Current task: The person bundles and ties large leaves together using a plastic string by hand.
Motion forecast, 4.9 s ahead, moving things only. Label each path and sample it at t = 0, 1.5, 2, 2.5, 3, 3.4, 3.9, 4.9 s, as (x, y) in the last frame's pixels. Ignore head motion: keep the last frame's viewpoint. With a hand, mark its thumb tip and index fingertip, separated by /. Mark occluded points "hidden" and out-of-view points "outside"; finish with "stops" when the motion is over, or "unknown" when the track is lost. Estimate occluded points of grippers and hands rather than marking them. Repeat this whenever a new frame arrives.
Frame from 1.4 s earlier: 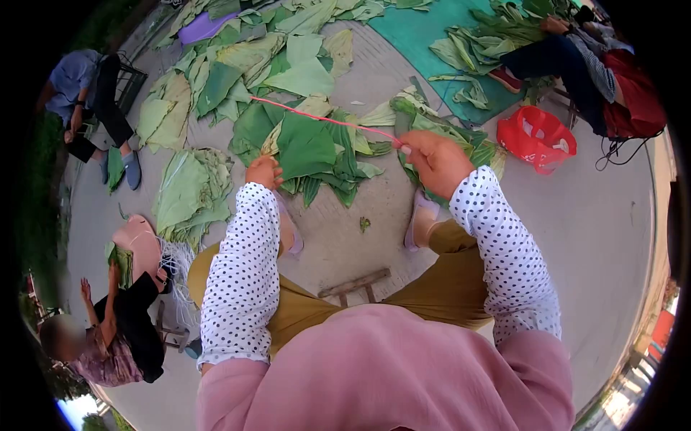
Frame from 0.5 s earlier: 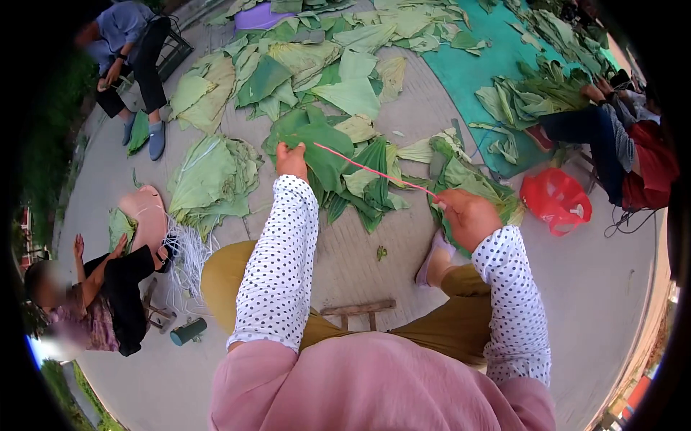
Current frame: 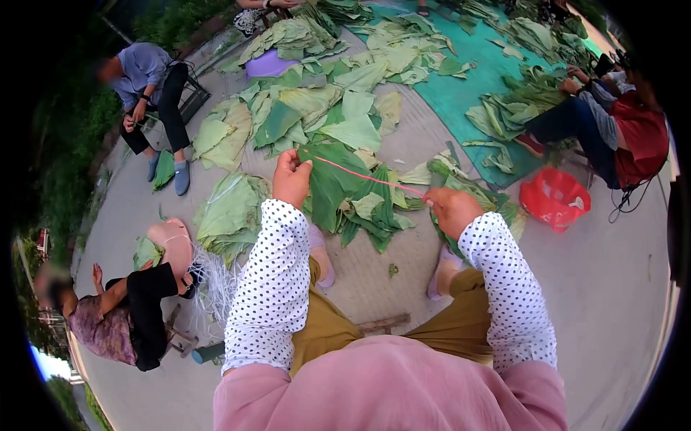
pink plastic string with stiff tip: (368, 178) (383, 180) (361, 185) (369, 183) (360, 187) (378, 161) (371, 174) (385, 162)
green folded leaf: (333, 181) (347, 196) (405, 228) (404, 220) (458, 191) (462, 192) (462, 192) hidden
dark green ribbed leaf: hidden (392, 193) (392, 193) (392, 193) (392, 193) (392, 193) (375, 191) (345, 154)
left hand: (308, 162)/(304, 153) (340, 169)/(335, 161) (399, 212)/(407, 192) (397, 211)/(411, 186) (393, 215)/(404, 190) (336, 188)/(337, 177) (354, 208)/(351, 205) (319, 140)/(320, 131)
right hand: (434, 203)/(428, 200) (430, 202)/(426, 200) (422, 206)/(424, 190) (442, 206)/(435, 195) (435, 212)/(431, 192) (429, 198)/(428, 196) (427, 197)/(428, 198) (438, 193)/(443, 197)

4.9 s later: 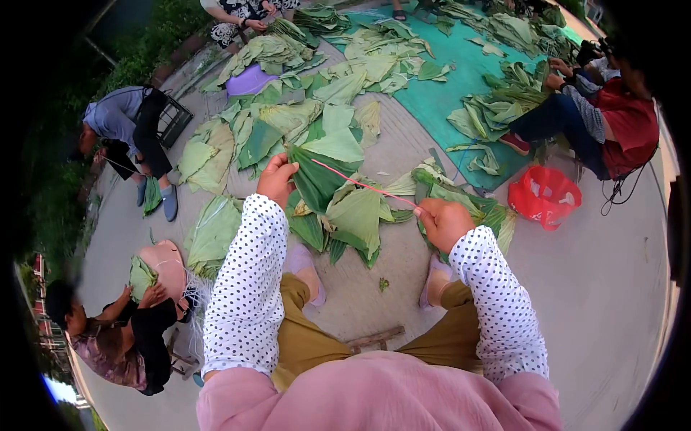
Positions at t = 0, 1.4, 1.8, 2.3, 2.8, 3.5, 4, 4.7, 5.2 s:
pink plastic string with stiff tip: (362, 184) (358, 205) (353, 194) (344, 194) (355, 198) (355, 207) (355, 200) (358, 200) (347, 196)
dark green ribbed leaf: (321, 180) (331, 207) (373, 236) (399, 246) (450, 248) (448, 205) (448, 205) (448, 205) hidden
broad leaf with pale underside: (356, 218) (356, 218) (356, 218) (356, 218) (356, 218) (356, 218) (357, 212) (342, 213) (329, 220)
left hand: (295, 164)/(296, 155) (309, 179)/(303, 177) (378, 208)/(370, 200) (388, 227)/(395, 206) (382, 227)/(392, 207) (335, 219)/(338, 209) (344, 218)/(341, 215) (327, 181)/(327, 171) (288, 190)/(284, 174)
right hand: (419, 212)/(425, 215) (412, 222)/(420, 224) (408, 219)/(415, 221) (400, 223)/(405, 194) (444, 220)/(435, 211) (411, 225)/(411, 222) (413, 216)/(411, 211) stops

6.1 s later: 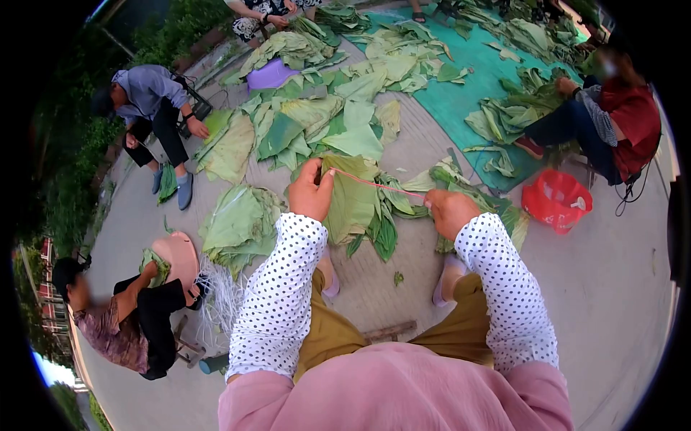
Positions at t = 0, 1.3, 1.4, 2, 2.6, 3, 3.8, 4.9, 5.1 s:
pink plastic string with stiff tip: (378, 185) (366, 187) (367, 188) (361, 185) (368, 206) (360, 220) (376, 180) stops
broad leaf with pale underside: (348, 198) (413, 234) (416, 234) (432, 240) (436, 231) stops
yellowish withered leaf: (351, 176) (351, 176) (351, 176) (351, 176) (351, 176) (343, 176) (335, 189) stops
left hand: (331, 173)/(326, 162) (400, 224)/(410, 197) (399, 224)/(409, 197) (400, 224)/(411, 201) (320, 217)/(324, 218) (322, 199)/(326, 204) (314, 166)/(313, 148) (321, 168)/(321, 154) (319, 167)/(319, 152)
right hand: (434, 204)/(431, 202) (433, 213)/(426, 204) (444, 216)/(436, 210) (416, 226)/(412, 213) (422, 220)/(425, 220) (416, 218)/(411, 213) (431, 206)/(433, 205) stops

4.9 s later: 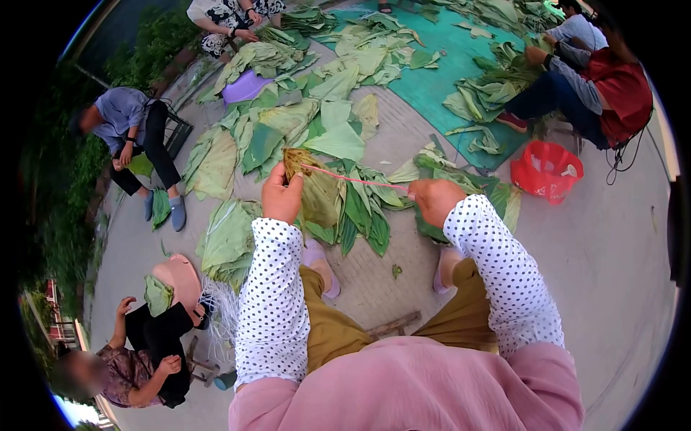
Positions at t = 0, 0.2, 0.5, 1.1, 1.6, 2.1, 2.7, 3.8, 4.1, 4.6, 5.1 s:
pink plastic string with stiff tip: (358, 181) (358, 183) (362, 183) (316, 177) hidden hidden (369, 155) (357, 176) (355, 187) (352, 190) (352, 194)
yellowish withered leaf: (315, 192) (315, 192) (321, 194) (379, 205) (422, 223) (437, 217) (427, 227) stops
large dull green leaf: (297, 195) (297, 195) (297, 195) (297, 195) (297, 195) (297, 195) (297, 195) (297, 195) (302, 199) (298, 193) (284, 161)
left hand: (300, 173)/(299, 159) (298, 173)/(296, 158) (310, 178)/(311, 167) (382, 208)/(390, 195) (392, 211)/(399, 193) (391, 212)/(395, 198) (338, 244)/(338, 243) (333, 238)/(332, 239) (330, 233)/(333, 235) (322, 221)/(320, 222) (274, 186)/(268, 173)
right hand: (416, 196)/(417, 195) (418, 198)/(417, 195) (416, 199)/(413, 196) (400, 201)/(398, 175) (438, 199)/(430, 189) (434, 213)/(420, 195) (409, 193)/(406, 195) (405, 192)/(406, 195) (401, 195)/(400, 196) (398, 192)/(398, 194) (407, 200)/(413, 200)

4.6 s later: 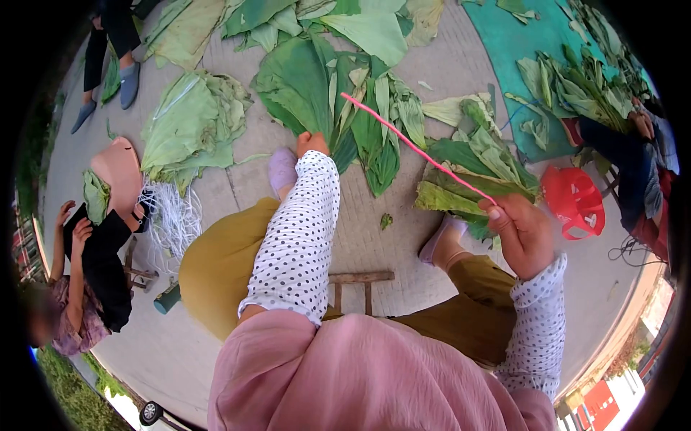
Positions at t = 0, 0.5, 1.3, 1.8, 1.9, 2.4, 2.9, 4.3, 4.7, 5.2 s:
pink plastic string with stiff tip: (417, 149) (430, 174) (423, 169) (427, 170) (426, 171) (425, 164) (427, 163) hidden hidden hidden
large dull green leaf: (297, 86) (304, 47) (386, 190) (389, 187) (390, 193) (405, 184) (377, 186) (468, 244) (465, 194) (474, 193)
left hand: (319, 135)/(315, 133) (271, 89)/(268, 59) (314, 95)/(321, 90) (308, 94)/(311, 81) (329, 103)/(330, 84) (335, 105)/(334, 84) (358, 117)/(351, 96) (519, 210)/(501, 204) (526, 213)/(506, 209) (524, 219)/(498, 221)
right hand: (494, 206)/(487, 203) (500, 228)/(501, 225) (492, 222)/(495, 222) (490, 223)/(492, 220) (494, 224)/(496, 221) (494, 222)/(497, 220) (494, 219)/(497, 221) (508, 200)/(511, 188) (519, 188)/(522, 177) (532, 186)/(534, 175)

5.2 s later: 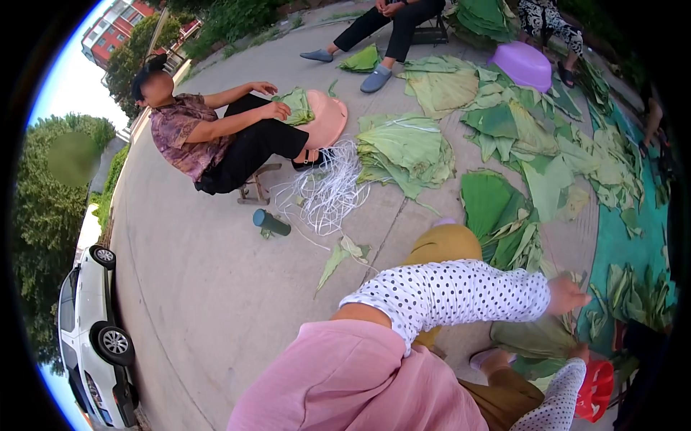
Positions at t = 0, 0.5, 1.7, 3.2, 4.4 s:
large dull green leaf: (533, 338) (527, 323) stops
bright green folded leaf: (486, 200) (486, 200) (486, 200) (486, 200) (510, 191)
left hand: (585, 298)/(569, 306) (582, 297)/(574, 297) outside (493, 266)/(489, 270) (495, 174)/(492, 172)
right hand: (575, 348)/(580, 342) (569, 310)/(567, 308) (566, 305)/(565, 304) (571, 300)/(568, 296) (570, 297)/(571, 293)

